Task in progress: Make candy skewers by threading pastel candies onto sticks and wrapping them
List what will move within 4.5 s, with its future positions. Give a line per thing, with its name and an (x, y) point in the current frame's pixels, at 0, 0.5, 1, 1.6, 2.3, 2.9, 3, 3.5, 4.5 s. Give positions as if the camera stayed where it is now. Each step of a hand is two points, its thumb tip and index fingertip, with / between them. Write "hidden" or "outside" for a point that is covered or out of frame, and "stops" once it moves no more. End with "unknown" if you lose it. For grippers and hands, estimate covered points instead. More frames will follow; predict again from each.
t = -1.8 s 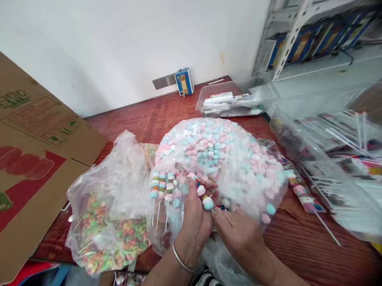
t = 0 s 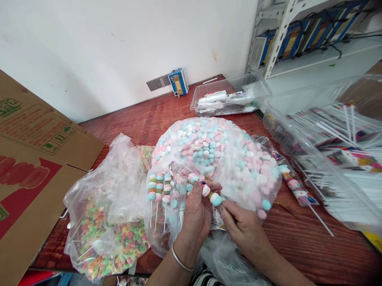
pastel candy skewer in a printed sleeve: (203, 188) (200, 193) (202, 188) (201, 188) (203, 187) (203, 184) (205, 182) (203, 181) (209, 180)
left hand: (198, 180)/(210, 184) (185, 171)/(191, 177) (197, 175)/(202, 178) (183, 169)/(190, 165) (202, 171)/(201, 174) (209, 175)/(212, 181) (201, 172)/(206, 171) (204, 173)/(209, 174) (227, 190)/(232, 187)
right hand: (218, 210)/(222, 222) (220, 212)/(221, 226) (219, 207)/(216, 213) (225, 208)/(219, 208) (221, 210)/(217, 209) (222, 196)/(219, 205) (224, 196)/(221, 205) (218, 198)/(216, 207) (226, 193)/(224, 203)

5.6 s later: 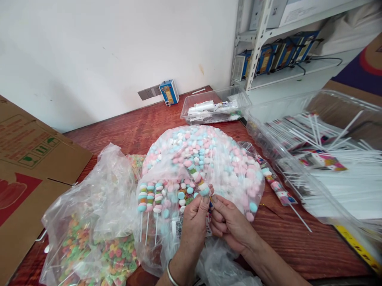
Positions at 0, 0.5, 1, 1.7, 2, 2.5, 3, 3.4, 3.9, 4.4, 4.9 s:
pastel candy skewer in a printed sleeve: (200, 183) (196, 183) (190, 190) (204, 193) (234, 214) (247, 224) (237, 214) (234, 228) stops
left hand: (209, 198)/(212, 203) (208, 196)/(208, 193) (204, 204)/(202, 204) (202, 202)/(201, 199) (205, 212)/(216, 209) (219, 219)/(231, 218) (219, 217)/(229, 218) (210, 222)/(218, 225) (209, 219)/(216, 220) (210, 223)/(216, 224) (208, 222)/(215, 225)
right hand: (213, 196)/(214, 205) (210, 201)/(210, 210) (228, 215)/(227, 224) (295, 222)/(290, 226) (273, 211)/(275, 222) (271, 215)/(263, 211) (245, 227)/(239, 222) (291, 217)/(284, 214) (276, 216)/(271, 221) (286, 217)/(277, 213) (280, 201)/(273, 202)

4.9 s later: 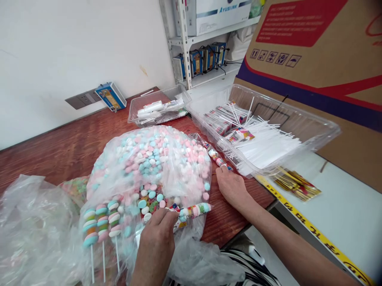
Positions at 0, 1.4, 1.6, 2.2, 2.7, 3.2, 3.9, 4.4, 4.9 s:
pastel candy skewer in a printed sleeve: (192, 211) (174, 184) (174, 184) (183, 186) (176, 181) (177, 250) (153, 213) hidden hidden
gold twist tie: hidden (165, 205) (163, 206) (165, 210) (157, 209) (148, 220) (115, 259) hidden hidden
left hand: (170, 219)/(177, 218) (171, 199)/(173, 199) (172, 199)/(174, 199) (173, 206)/(177, 197) (170, 203)/(172, 196) (162, 215)/(171, 214) (144, 239)/(162, 196) outside unknown
right hand: (224, 174)/(220, 177) (178, 198)/(180, 200) (178, 197)/(177, 202) (177, 199)/(175, 202) (169, 200)/(174, 209) (171, 207)/(177, 213) (157, 227)/(170, 228) (165, 207)/(164, 209) (173, 209)/(172, 213)

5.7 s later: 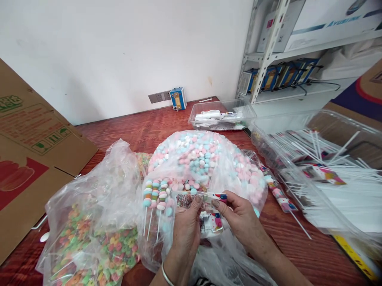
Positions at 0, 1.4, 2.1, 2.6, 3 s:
clear printed candy wrapper: (202, 199) (202, 204) (197, 202) (151, 211) (103, 242)
left hand: (201, 194)/(196, 195) (201, 200)/(200, 201) (193, 195)/(195, 196) (146, 205)/(142, 208) (91, 236)/(91, 237)
right hand: (212, 199)/(215, 209) (217, 204)/(204, 201) (209, 214)/(201, 206) (204, 208)/(197, 203) (161, 226)/(163, 234)

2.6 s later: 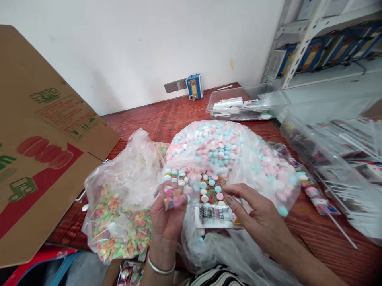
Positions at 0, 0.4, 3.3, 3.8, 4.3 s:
clear printed candy wrapper: (174, 196) (133, 219) (180, 196) (180, 189) (183, 188)
pink, white and green candy skewer: (181, 177) (181, 177) hidden (207, 202) (201, 201)
left hand: (170, 191)/(165, 193) (124, 212)/(123, 213) (178, 188)/(179, 190) (182, 181)/(181, 179) (183, 176)/(186, 180)
right hand: (227, 200)/(220, 194) (180, 212)/(182, 219) unknown

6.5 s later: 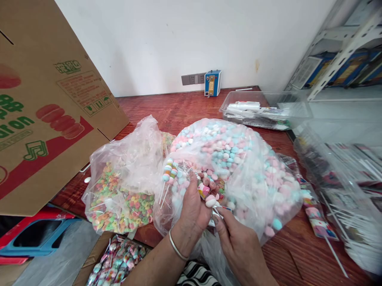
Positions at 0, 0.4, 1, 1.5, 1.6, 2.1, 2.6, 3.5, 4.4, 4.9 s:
clear printed candy wrapper: (198, 182) (205, 180) (206, 189) (208, 176) (207, 176) (212, 179) (214, 179) (224, 188) (217, 183) (212, 181)
pink, white and green candy skewer: (205, 191) (208, 187) (208, 194) (209, 181) (209, 180) (213, 181) (215, 181) (224, 188) (217, 183) (212, 181)
gold twist tie: (295, 262) (295, 262) (295, 262) (295, 262) (295, 262) (295, 262) (295, 262) (295, 262) (287, 248) hidden
left hand: (194, 170)/(203, 178) (212, 178)/(215, 184) (208, 177)/(211, 181) (216, 183)/(221, 185) (217, 186)/(224, 187) (220, 189)/(224, 186) (225, 193)/(226, 191) (234, 212)/(236, 210) (222, 199)/(220, 195) (211, 196)/(210, 195)
right hand: (217, 218)/(212, 213) (218, 215)/(219, 230) (221, 214)/(216, 222) (221, 209)/(213, 210) (221, 209)/(213, 208) (224, 207)/(215, 207) (227, 201)/(222, 207) (231, 210)/(230, 222) (303, 257)/(293, 258) (294, 260)/(289, 258)

